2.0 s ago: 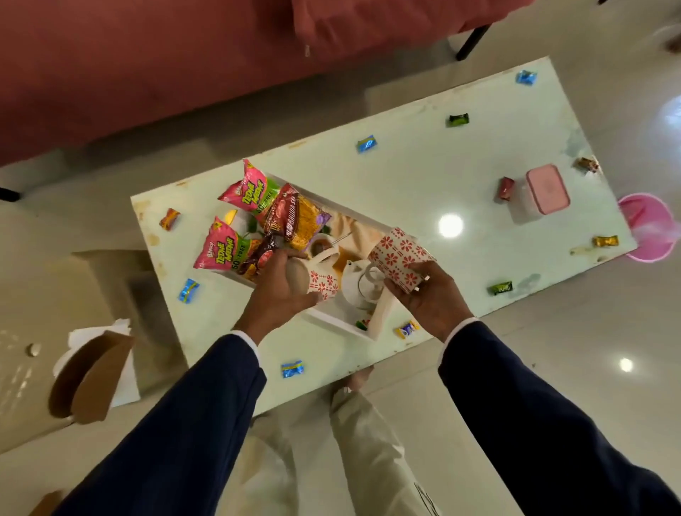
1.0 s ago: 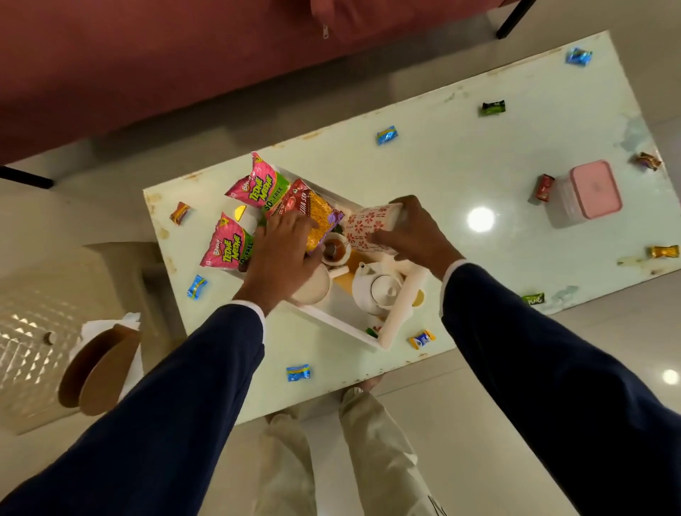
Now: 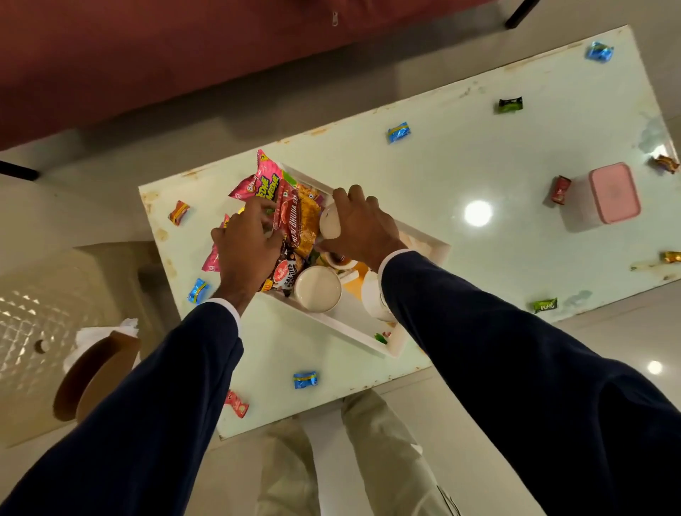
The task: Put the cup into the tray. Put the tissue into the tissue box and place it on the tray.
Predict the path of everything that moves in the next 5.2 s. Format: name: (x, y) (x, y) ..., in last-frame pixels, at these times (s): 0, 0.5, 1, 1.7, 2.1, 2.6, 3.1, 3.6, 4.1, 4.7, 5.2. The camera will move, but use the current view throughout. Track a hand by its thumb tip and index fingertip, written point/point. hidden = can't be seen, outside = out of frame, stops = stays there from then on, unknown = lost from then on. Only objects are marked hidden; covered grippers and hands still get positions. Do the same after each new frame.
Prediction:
brown woven tissue holder: (95, 375) (95, 375) (95, 375) (99, 374) (102, 364) (73, 373) (66, 373) (55, 371) (46, 373) (2, 380) outside
white paper tissues: (106, 336) (106, 336) (106, 336) (106, 336) (106, 336) (117, 359) (130, 354) (142, 333) (97, 358) (33, 379) (0, 381)
left hand: (283, 228)/(273, 209) (285, 273)/(264, 255) (266, 276)/(250, 255) (88, 410)/(41, 380) (80, 399)/(69, 382) (23, 389)/(44, 381) (18, 399)/(49, 386) (6, 398)/(44, 384) outside/(42, 383) outside/(3, 385) unknown
right hand: (316, 248)/(337, 198) (321, 329)/(325, 264) (303, 313)/(320, 262) (140, 392)/(136, 391) (137, 383)/(138, 371) (93, 371)/(134, 345) (118, 363)/(139, 345) (126, 343)/(134, 327) (75, 364)/(88, 351) outside outside

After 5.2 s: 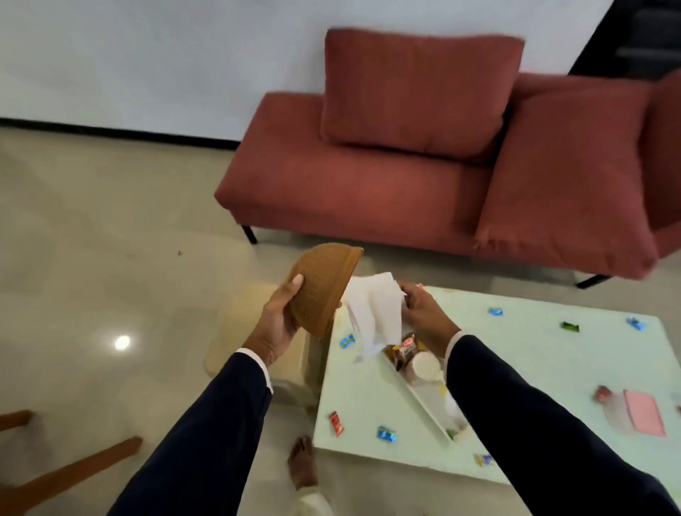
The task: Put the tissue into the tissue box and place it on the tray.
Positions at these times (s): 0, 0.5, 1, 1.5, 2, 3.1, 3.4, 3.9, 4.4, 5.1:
brown woven tissue holder: (323, 287) (485, 329) (505, 374) (610, 368) outside outside (660, 330) (491, 389) (460, 396) (455, 389)
white paper tissues: (373, 312) (551, 334) (616, 324) outside outside outside (672, 286) (483, 379) (453, 390) (462, 395)
left hand: (303, 278)/(315, 275) (501, 351)/(481, 310) (539, 381)/(511, 348) (650, 371)/(659, 309) outside outside outside (494, 405)/(479, 378) (456, 406)/(446, 392) (391, 334)/(392, 322)
right hand: (383, 315)/(379, 296) (576, 326)/(566, 319) (632, 319)/(630, 303) outside outside outside outside (511, 391)/(492, 364) (476, 394)/(459, 380) (482, 421)/(503, 416)

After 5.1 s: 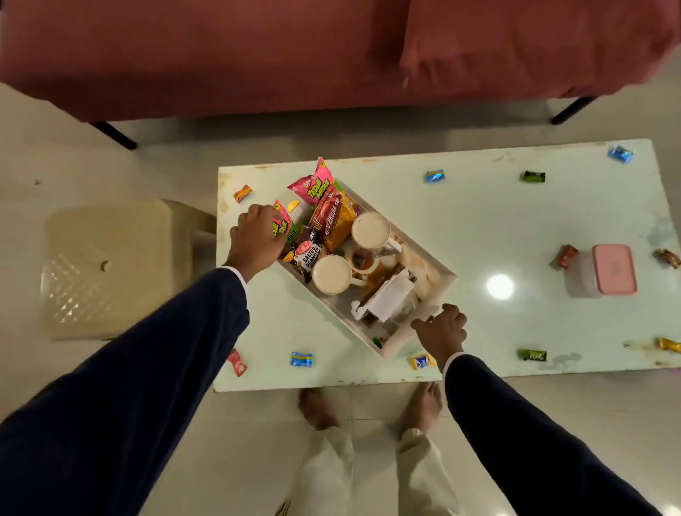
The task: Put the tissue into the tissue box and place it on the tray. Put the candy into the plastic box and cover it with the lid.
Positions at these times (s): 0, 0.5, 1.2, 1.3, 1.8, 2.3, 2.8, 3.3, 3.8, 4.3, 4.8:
white mug with red flowers: (332, 275) (333, 276) (356, 293) (371, 296) (397, 288) stops
white mug with red flowers: (370, 232) (371, 232) (377, 231) (381, 233) (392, 228) stops
white serving tray: (356, 264) (354, 265) (369, 266) (378, 269) (395, 261) stops
brown woven tissue holder: (381, 291) (387, 293) (412, 287) (421, 284) (436, 264) stops
white paper tissues: (389, 297) (393, 300) (424, 293) (435, 287) (453, 264) stops
clear plastic box: (596, 271) (596, 271) (596, 271) (596, 271) (596, 271) (596, 271) (596, 271) (596, 271) (612, 270) outside outside
pink plastic lid: (614, 269) (614, 269) (614, 269) (614, 269) (614, 269) (614, 269) (614, 269) (614, 269) (628, 263) outside outside
red and orange snack packet: (334, 218) (332, 219) (329, 230) (334, 236) (352, 242) stops
dark salted peanuts packet: (305, 254) (305, 255) (318, 279) (329, 287) (362, 289) stops
left hand: (278, 241)/(280, 223) (293, 204)/(295, 208) (283, 234)/(286, 230) (288, 250)/(290, 243) (311, 263)/(306, 256) (315, 266)/(301, 256) (368, 309)/(370, 279) (535, 321)/(544, 298) (580, 309)/(595, 292) outside outside
right hand: (413, 325)/(441, 311) (413, 310)/(432, 308) (449, 288)/(463, 283) (462, 277)/(474, 274) (474, 248)/(481, 245) (486, 251)/(493, 236) (513, 344)/(508, 325) (613, 298)/(650, 271) (617, 286)/(655, 255) outside outside

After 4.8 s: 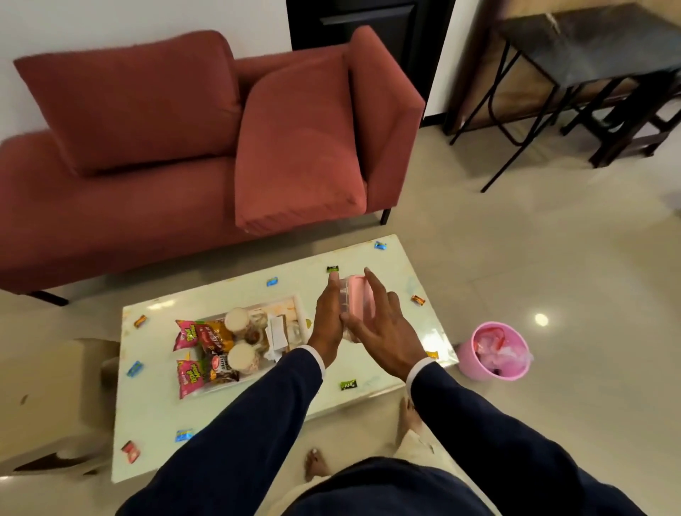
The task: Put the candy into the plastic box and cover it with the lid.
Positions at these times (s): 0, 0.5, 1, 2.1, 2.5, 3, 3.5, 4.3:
clear plastic box: (347, 303) (378, 275) (372, 290) (373, 328) (369, 330) stops
pink plastic lid: (360, 299) (429, 264) (403, 305) (392, 313) stops
left hand: (334, 273)/(354, 284) (353, 245)/(385, 257) (369, 260)/(371, 273) (368, 323)/(357, 323) (369, 333)/(356, 328) (352, 338)/(338, 322) (261, 401)/(237, 370) (73, 512)/(74, 482)
right hand: (344, 309)/(371, 267) (441, 257)/(425, 251) (415, 303)/(411, 298) (384, 324)/(379, 317) (379, 327)/(381, 318) (370, 317)/(363, 290) (279, 377)/(257, 337) (153, 439)/(145, 412)

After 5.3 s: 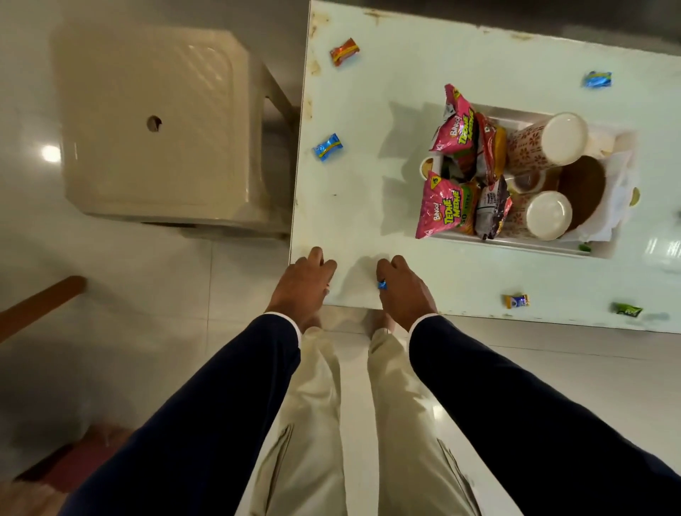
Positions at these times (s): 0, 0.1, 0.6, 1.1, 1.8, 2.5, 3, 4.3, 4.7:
red wrapped candy: (327, 287) (326, 286) (408, 225) outside outside outside stops
blue wrapped candy: (382, 284) (384, 283) (482, 272) outside outside outside stops
blue wrapped candy: (328, 147) (328, 147) (328, 147) (328, 147) (328, 147) (328, 147) (328, 147) (505, 156) outside
orange wrapped candy: (344, 51) (344, 51) (344, 51) (344, 51) (344, 51) (344, 51) (344, 51) (572, 161) outside
left hand: (323, 284)/(324, 277) (323, 285)/(322, 281) (411, 229)/(427, 233) outside outside (570, 178)/(587, 165) (331, 183)/(325, 155) (518, 159)/(523, 139) outside
right hand: (389, 287)/(384, 278) (389, 287)/(385, 277) (481, 263)/(473, 259) outside outside (649, 183)/(653, 176) (411, 120)/(399, 119) (561, 173)/(578, 166) outside

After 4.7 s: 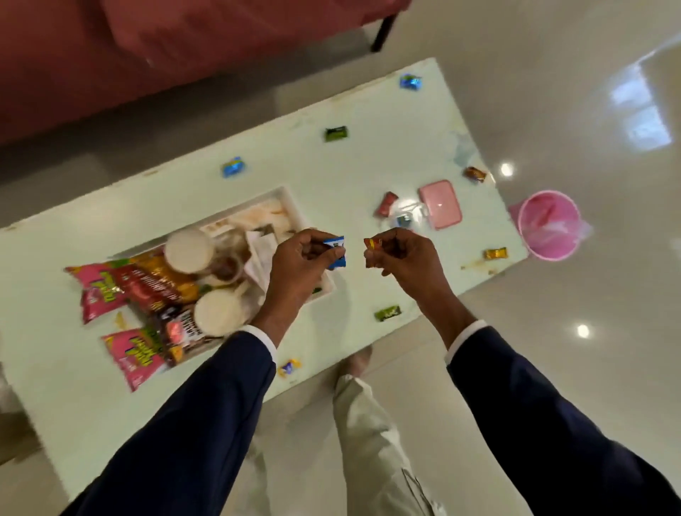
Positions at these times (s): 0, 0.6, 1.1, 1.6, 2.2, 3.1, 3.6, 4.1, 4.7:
blue wrapped candy: (335, 251) (404, 226) (404, 226) hidden hidden hidden hidden hidden hidden
orange wrapped candy: (371, 247) (420, 227) hidden hidden hidden hidden hidden hidden hidden
blue and yellow wrapped candy: (288, 368) (288, 368) (288, 368) (292, 365) (368, 296) (412, 240) stops
green wrapped candy: (387, 313) (387, 313) (387, 313) (359, 329) (422, 265) (420, 237) (420, 237) (420, 237) hidden
blue wrapped candy: (232, 167) (232, 167) (232, 167) (232, 167) (232, 167) (232, 167) (236, 163) (288, 152) (414, 232)
green wrapped candy: (335, 133) (335, 133) (335, 133) (335, 133) (335, 133) (335, 133) (334, 142) (389, 156) (424, 234)
left hand: (339, 252)/(334, 242) (388, 221)/(393, 216) (285, 376)/(288, 351) (291, 369)/(285, 360) (376, 303)/(363, 300) (332, 192)/(335, 183) (249, 177)/(235, 159) (297, 157)/(289, 155) (423, 231)/(417, 229)
right hand: (367, 253)/(372, 249) (442, 230)/(444, 220) (392, 337)/(384, 313) (360, 338)/(361, 332) (426, 274)/(432, 269) (404, 159)/(402, 163) (337, 148)/(328, 138) (384, 156)/(392, 154) (433, 230)/(436, 222)

